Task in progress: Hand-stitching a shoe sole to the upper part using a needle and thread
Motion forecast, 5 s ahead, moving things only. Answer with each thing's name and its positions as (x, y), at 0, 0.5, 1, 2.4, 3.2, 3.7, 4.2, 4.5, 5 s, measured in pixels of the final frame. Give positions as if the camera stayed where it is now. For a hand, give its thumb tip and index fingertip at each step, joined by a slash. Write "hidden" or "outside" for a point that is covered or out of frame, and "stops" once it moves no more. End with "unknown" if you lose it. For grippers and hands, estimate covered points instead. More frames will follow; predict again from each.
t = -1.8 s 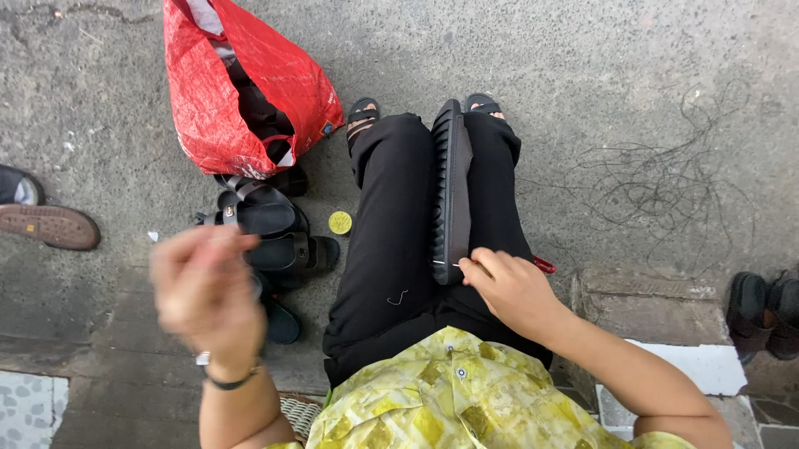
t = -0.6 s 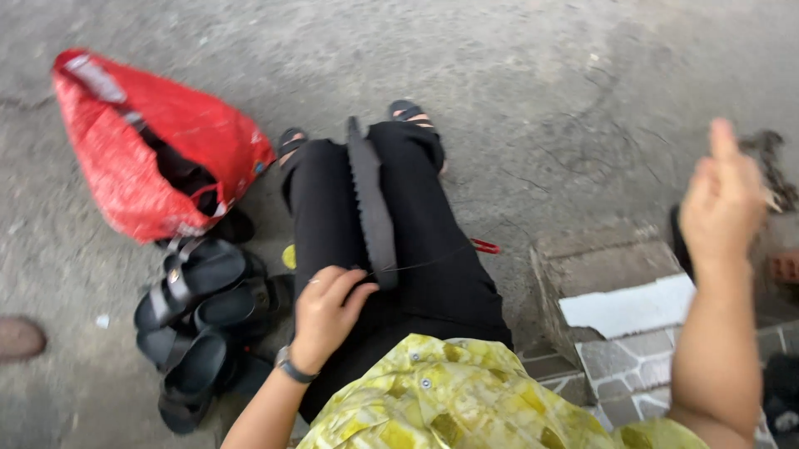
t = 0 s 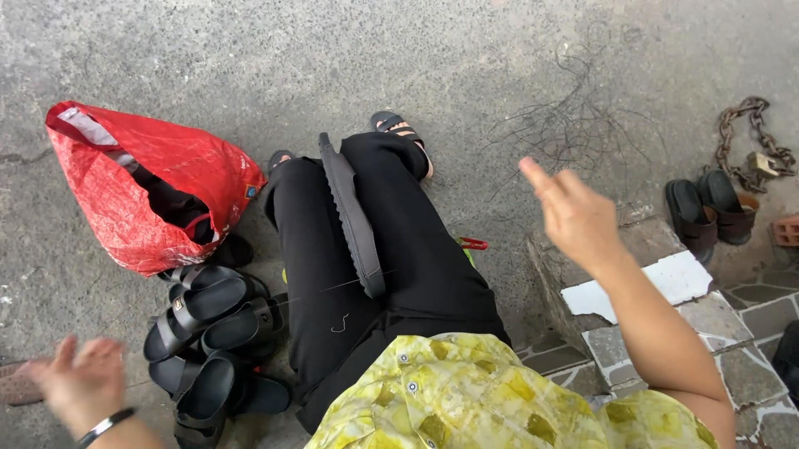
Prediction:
dark sandal with ridged black sole: (353, 215) (353, 215) (353, 215) (347, 213) (340, 217) (337, 222) (339, 214) (336, 214) (343, 213)
wooden-handled stitching awl: hidden (481, 217) (547, 194) (431, 266) (619, 175) (481, 210) (384, 273) (382, 273) (394, 275)
thin black thread: (331, 288) (350, 283) (397, 265) (392, 258) (428, 247) (293, 306) stops
right hand: (546, 192)/(524, 166) (483, 221)/(465, 200) (542, 199)/(541, 191) (412, 280)/(401, 238) (630, 146)/(627, 158) (463, 225)/(465, 189) (396, 280)/(364, 272) (398, 276)/(366, 271) (416, 278)/(379, 271)

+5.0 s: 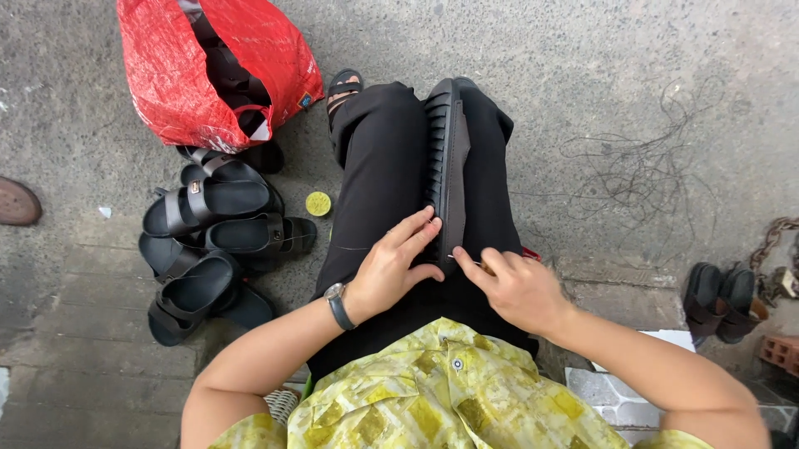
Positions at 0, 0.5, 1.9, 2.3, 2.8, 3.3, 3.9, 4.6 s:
dark sandal with ridged black sole: (446, 177) (442, 205) (450, 206) stops
wooden-handled stitching awl: (472, 263) (453, 288) (497, 321) (504, 313) (502, 320) (685, 313) (493, 319) (491, 268)
thin black thread: (350, 249) (350, 249) (356, 293) (488, 293) (355, 300) (482, 302) (378, 301) (388, 209)
left hand: (443, 274)/(439, 217) (434, 306)/(424, 266) (463, 318)/(449, 316) (462, 324)/(457, 293) (461, 316)/(458, 315) (452, 314)/(443, 260) (405, 243)/(439, 242) (402, 257)/(403, 211)
right hand: (493, 274)/(459, 253) (451, 306)/(447, 285) (478, 327)/(471, 326) (484, 316)/(479, 315) (481, 326)/(477, 325) (708, 291)/(711, 262) (479, 317)/(466, 304) (468, 273)/(474, 233)

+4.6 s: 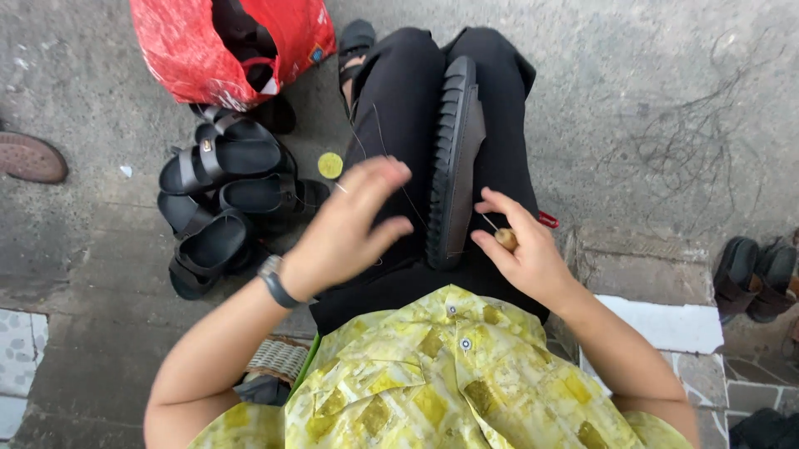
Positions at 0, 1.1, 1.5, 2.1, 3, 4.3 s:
dark sandal with ridged black sole: (456, 162) (475, 193) (474, 186) (516, 243) (498, 210) (487, 189)
wooden-handled stitching awl: (501, 233) (498, 241) (497, 244) (526, 285) (534, 289) (490, 287)
thin black thread: (393, 168) hidden hidden hidden hidden (336, 270)
left hand: (406, 218)/(406, 169) (479, 267)/(466, 212) (477, 258)/(464, 212) (523, 308)/(516, 250) (430, 297)/(431, 252) (454, 295)/(465, 234)

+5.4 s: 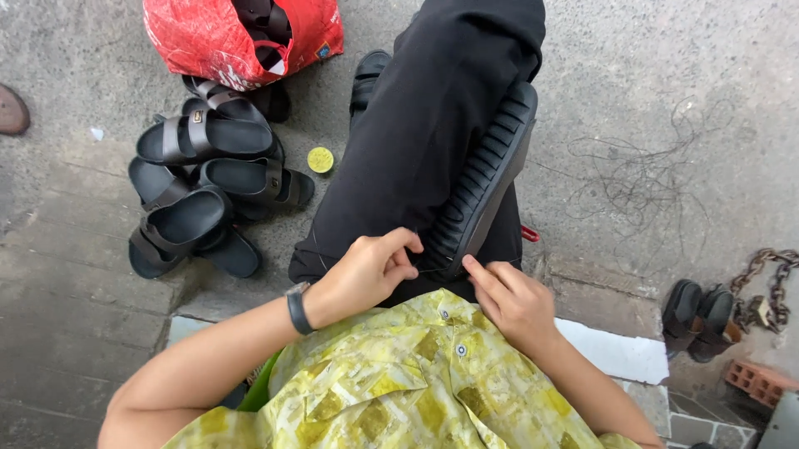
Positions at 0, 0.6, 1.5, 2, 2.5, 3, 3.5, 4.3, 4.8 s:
dark sandal with ridged black sole: (486, 178) (485, 177) (488, 179) (484, 177) (486, 177) (506, 167) (506, 171) (491, 170) (490, 175)
wooden-handled stitching awl: hidden (486, 274) (464, 265) (485, 285) (497, 289) (508, 293) (502, 269) (485, 264) (473, 264)
thin black thread: (320, 257) (325, 250) (326, 257) (359, 248) (485, 265) hidden hidden (376, 200) hidden
left hand: (417, 267)/(422, 246) (446, 272)/(450, 240) (435, 270)/(439, 248) (466, 285)/(462, 282) (448, 280)/(447, 266) (478, 205)/(488, 235) (465, 249)/(476, 213) (456, 269)/(466, 217) (451, 267)/(460, 267)
right hand: (478, 282)/(464, 260) (490, 287)/(466, 262) (462, 279)/(462, 259) (500, 295)/(485, 278) (752, 264)/(734, 264) (485, 289)/(476, 281) (499, 277)/(474, 255) (488, 276)/(470, 254) (464, 273)/(471, 255)

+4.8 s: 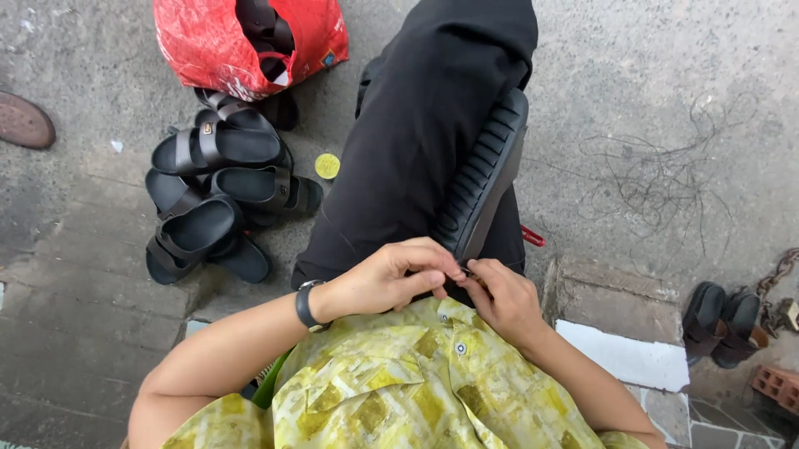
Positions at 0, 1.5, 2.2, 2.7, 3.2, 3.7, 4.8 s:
wooden-handled stitching awl: (471, 271) (494, 293) (495, 280) (495, 271) (486, 268) (475, 268) (651, 235)
thin black thread: hidden (347, 242) (356, 221) (364, 202) (364, 202) hidden (498, 266)
left hand: (444, 275)/(454, 275) (454, 272)/(447, 286) (459, 195)/(473, 228) (444, 256)/(462, 218) (451, 274)/(462, 220) (451, 280)/(455, 278) (458, 286)/(458, 262)
right hand: (462, 279)/(468, 261) (486, 300)/(484, 269) (478, 284)/(468, 276) (499, 281)/(472, 258) (497, 282)/(468, 256) (465, 275)/(470, 255) (646, 250)/(641, 230)

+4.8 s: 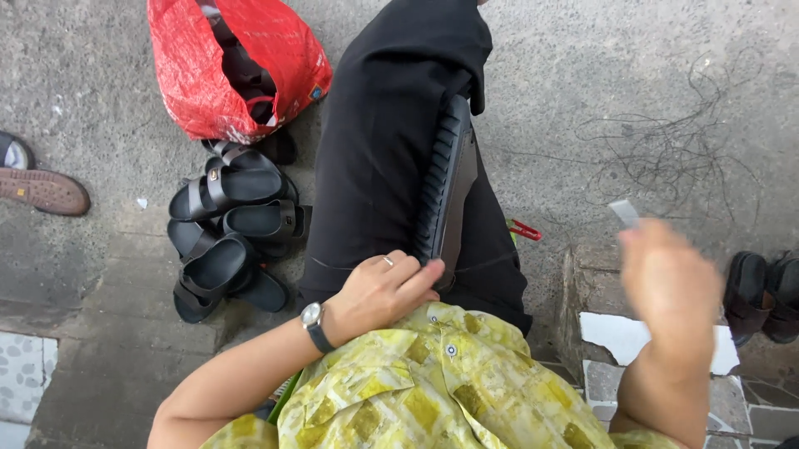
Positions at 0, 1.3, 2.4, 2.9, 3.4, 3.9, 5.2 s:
wooden-handled stitching awl: (628, 217) (480, 266) (454, 261) (473, 273) (482, 272) (492, 271) (472, 260)
thin black thread: (468, 268) (336, 228) (329, 251) (342, 259) (464, 261) (330, 258) (329, 244)
left hand: (438, 292)/(433, 269) (434, 280)/(433, 228) (429, 275)/(427, 252) (448, 279)/(447, 278) (438, 292)/(409, 264) (446, 249)/(463, 271) (433, 276)/(435, 218)
right hand: (624, 233)/(618, 213) (483, 277)/(453, 257) (462, 275)/(452, 253) (484, 283)/(475, 275) (638, 227)/(634, 210) (466, 289)/(467, 242) (483, 270)/(454, 249)

